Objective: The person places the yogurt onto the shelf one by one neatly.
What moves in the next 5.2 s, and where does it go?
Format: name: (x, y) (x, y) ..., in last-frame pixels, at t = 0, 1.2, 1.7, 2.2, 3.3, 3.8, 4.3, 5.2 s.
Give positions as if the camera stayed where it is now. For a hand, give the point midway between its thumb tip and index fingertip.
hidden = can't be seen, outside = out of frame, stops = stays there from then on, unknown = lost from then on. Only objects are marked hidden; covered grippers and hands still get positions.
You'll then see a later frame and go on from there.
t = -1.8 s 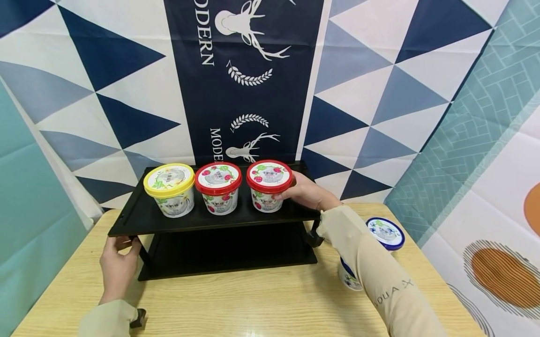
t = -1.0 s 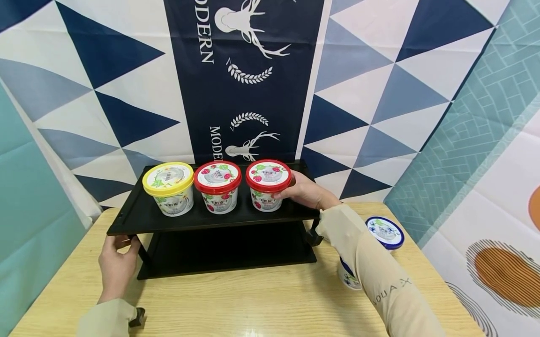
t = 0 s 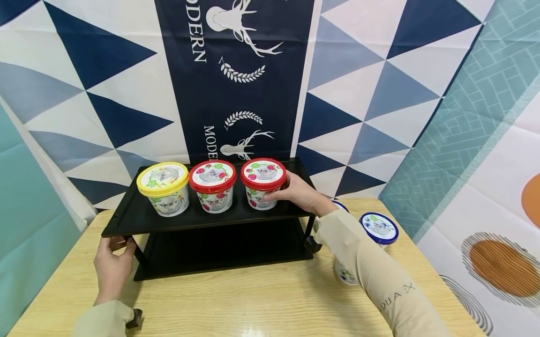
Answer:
right hand: (275, 183) (273, 184) (275, 183) (288, 180) (325, 188) (348, 200) (370, 220) (385, 243)

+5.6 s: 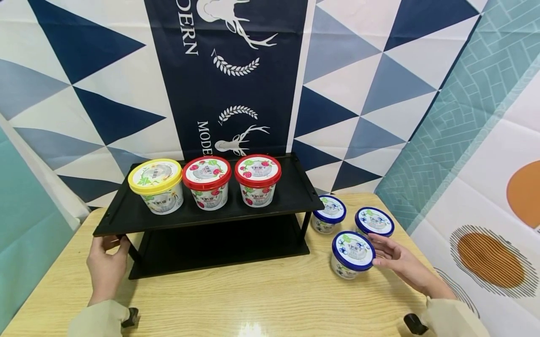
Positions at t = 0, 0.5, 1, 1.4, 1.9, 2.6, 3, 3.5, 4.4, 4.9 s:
white yogurt tub with blue lid: (352, 255) (352, 255) (352, 255) (352, 255) (353, 251) (353, 252) (353, 254) (352, 252) (338, 247) (330, 247)
right hand: (380, 247) (376, 255) (372, 258) (370, 259) (365, 258) (363, 258) (362, 259) (363, 257) (353, 250) (345, 250)

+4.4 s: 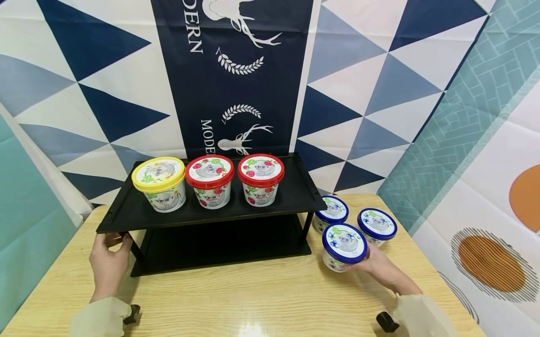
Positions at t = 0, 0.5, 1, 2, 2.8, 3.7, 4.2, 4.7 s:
white yogurt tub with blue lid: (343, 248) (336, 248) (329, 249) (316, 253) (305, 248) (292, 245) (284, 242) (278, 241)
right hand: (355, 251) (347, 251) (340, 252) (327, 255) (316, 249) (304, 246) (296, 244) (289, 242)

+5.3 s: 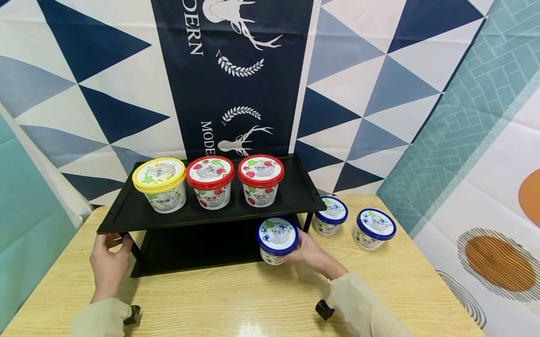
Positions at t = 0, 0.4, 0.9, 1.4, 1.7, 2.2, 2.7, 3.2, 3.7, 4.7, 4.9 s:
white yogurt tub with blue lid: (277, 241) (274, 239) (271, 239) (266, 239) (264, 239) (261, 239) (257, 239) (254, 239) (250, 239) (243, 238) (242, 238)
right hand: (287, 242) (284, 240) (282, 241) (277, 239) (273, 238) (270, 239) (267, 238) (263, 239) (260, 237) (254, 235) (252, 236)

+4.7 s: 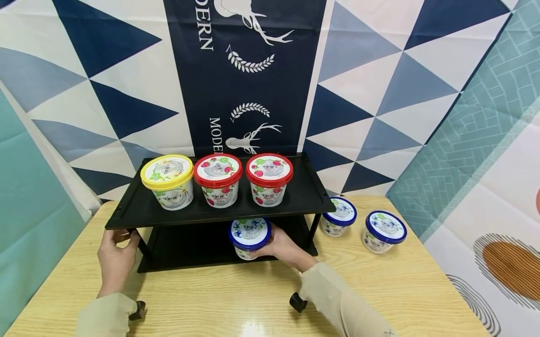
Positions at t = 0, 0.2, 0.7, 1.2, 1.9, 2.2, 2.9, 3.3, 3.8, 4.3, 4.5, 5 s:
white yogurt tub with blue lid: (250, 237) (249, 237) (245, 236) (238, 236) (230, 236) (227, 235) (221, 236) (219, 236) (213, 235) (209, 235) (207, 236) (203, 236)
right hand: (260, 235) (258, 235) (255, 235) (248, 234) (242, 233) (239, 232) (231, 231) (229, 232) (223, 232) (219, 232) (218, 232) (214, 232)

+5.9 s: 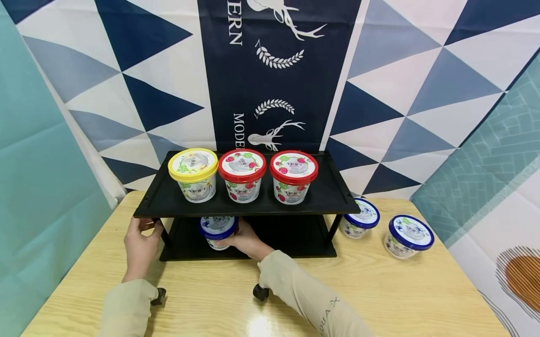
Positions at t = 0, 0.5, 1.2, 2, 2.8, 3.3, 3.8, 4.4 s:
right hand: (228, 227) (224, 228) (219, 227) (221, 227) (246, 221) (260, 221) (275, 220) (290, 221)

